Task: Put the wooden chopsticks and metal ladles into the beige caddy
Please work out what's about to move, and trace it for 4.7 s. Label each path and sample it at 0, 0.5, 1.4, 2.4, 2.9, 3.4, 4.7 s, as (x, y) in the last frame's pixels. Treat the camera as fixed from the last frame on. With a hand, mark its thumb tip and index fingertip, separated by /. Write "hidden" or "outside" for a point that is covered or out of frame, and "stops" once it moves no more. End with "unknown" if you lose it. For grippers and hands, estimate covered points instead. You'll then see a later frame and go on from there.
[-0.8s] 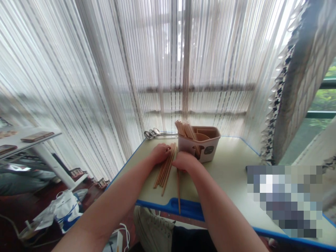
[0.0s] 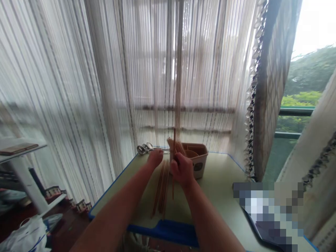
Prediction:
wooden chopstick: (174, 163) (216, 122) (203, 138) (205, 144) (205, 144) (205, 144) hidden
wooden chopstick: hidden hidden hidden hidden (171, 192) (175, 155) (201, 143)
left hand: (162, 156)/(163, 157) (166, 160)/(170, 156) (176, 168)/(173, 158) (158, 159)/(158, 157) (160, 160)/(159, 159) (162, 161)/(159, 162) (162, 162)/(160, 161)
right hand: (174, 160)/(173, 164) (208, 129)/(205, 129) (203, 140)/(202, 141) unknown

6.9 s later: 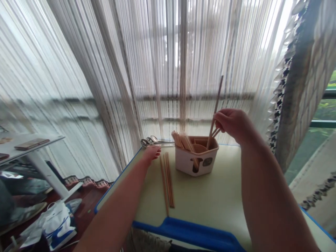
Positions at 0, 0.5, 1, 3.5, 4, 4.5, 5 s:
wooden chopstick: (215, 113) (223, 106) (221, 119) hidden hidden hidden hidden
wooden chopstick: (164, 183) (164, 183) (164, 183) (220, 106) (215, 116) (208, 135) (213, 135)
left hand: (161, 147)/(161, 149) (163, 151)/(163, 154) (164, 153)/(162, 155) (159, 146)/(160, 151) (162, 150)/(162, 153) (165, 152)/(163, 157) (165, 159)/(162, 162)
right hand: (216, 117)/(216, 125) (218, 117)/(217, 118) (214, 128)/(215, 130) (206, 126)/(207, 133) (206, 128)/(207, 136) (212, 124)/(209, 128) (197, 142)/(194, 143)

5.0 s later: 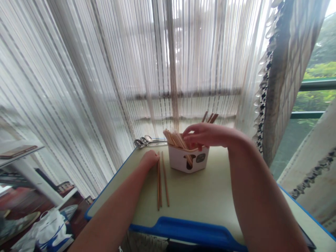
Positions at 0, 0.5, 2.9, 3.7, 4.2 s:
wooden chopstick: (165, 178) (165, 178) (164, 136) (196, 115) (197, 130)
wooden chopstick: (160, 178) (160, 180) (172, 166) (173, 170) (174, 170)
wooden chopstick: (158, 181) (157, 185) (169, 164) (169, 170) (170, 171)
left hand: (159, 157)/(156, 161) (159, 158)/(156, 159) (151, 145)/(151, 152) (152, 149)/(151, 154) (153, 149)/(152, 155)
right hand: (186, 138)/(185, 140) (162, 183)/(162, 172) (178, 146)/(180, 151) (193, 125)/(193, 132) (199, 120)/(199, 122)

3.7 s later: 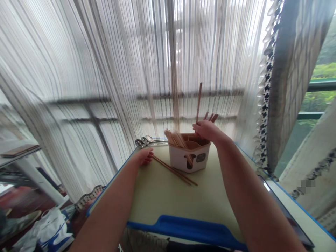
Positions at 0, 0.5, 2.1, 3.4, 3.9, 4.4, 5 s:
wooden chopstick: (197, 115) (198, 131) hidden hidden hidden hidden hidden
wooden chopstick: (174, 170) (175, 170) (171, 176) (174, 168) (175, 150) (177, 146) (185, 106)
wooden chopstick: (171, 170) (172, 171) (169, 176) (164, 180) stops
left hand: (153, 149)/(153, 154) (154, 149)/(153, 155) (158, 155)/(156, 158) (154, 154)/(152, 153) (154, 150)/(154, 150) unknown
right hand: (194, 125)/(195, 132) (201, 121)/(200, 122) (186, 131)/(186, 132) (187, 142)/(189, 145) (181, 153)/(191, 156) (190, 148)/(193, 152) (191, 125)/(189, 126)

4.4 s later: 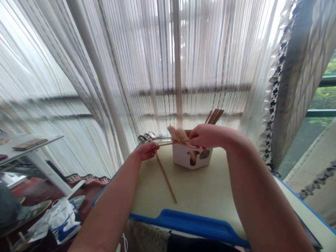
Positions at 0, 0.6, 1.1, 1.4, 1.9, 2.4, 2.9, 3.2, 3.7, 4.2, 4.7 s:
wooden chopstick: (180, 142) (188, 101) (213, 92) (210, 96) (207, 106) (200, 125) stops
wooden chopstick: (166, 176) (166, 176) (166, 176) (166, 176) (166, 176) (169, 174) (172, 173) (153, 183) (177, 166) (176, 152) (178, 143)
right hand: (192, 144)/(195, 149) (194, 121)/(192, 122) (196, 119)/(195, 123) (197, 120)/(199, 124) (197, 117)/(200, 119) (203, 111)/(208, 103) (205, 102)/(204, 101) (202, 104)/(201, 105) (198, 107)/(197, 108) (188, 157)/(196, 159) (186, 148)/(191, 152)

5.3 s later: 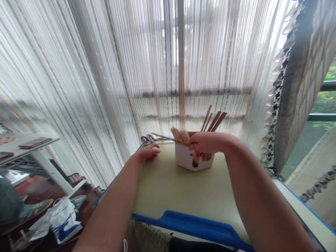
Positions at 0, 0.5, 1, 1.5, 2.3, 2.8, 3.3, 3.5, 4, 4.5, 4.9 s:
wooden chopstick: (185, 144) (217, 102) (212, 99) (214, 106) (196, 126) (200, 124) (197, 130) (197, 130) (197, 130) (197, 130) hidden
left hand: (161, 151)/(159, 149) (162, 150)/(160, 151) (163, 150)/(160, 152) (163, 150)/(160, 152) (163, 147)/(159, 150) (165, 148)/(161, 150) (155, 149)/(155, 147) (152, 148)/(153, 145) (155, 147)/(155, 147) (139, 143)/(137, 141) (144, 143)/(142, 140)
right hand: (190, 151)/(193, 156) (201, 115)/(201, 120) (203, 115)/(203, 120) (204, 114)/(205, 120) (201, 134)/(204, 137) (199, 127)/(204, 129) (157, 144)/(160, 146) (161, 154)/(159, 150) (164, 157)/(162, 148) (166, 148)/(167, 140) (163, 144)/(163, 143)

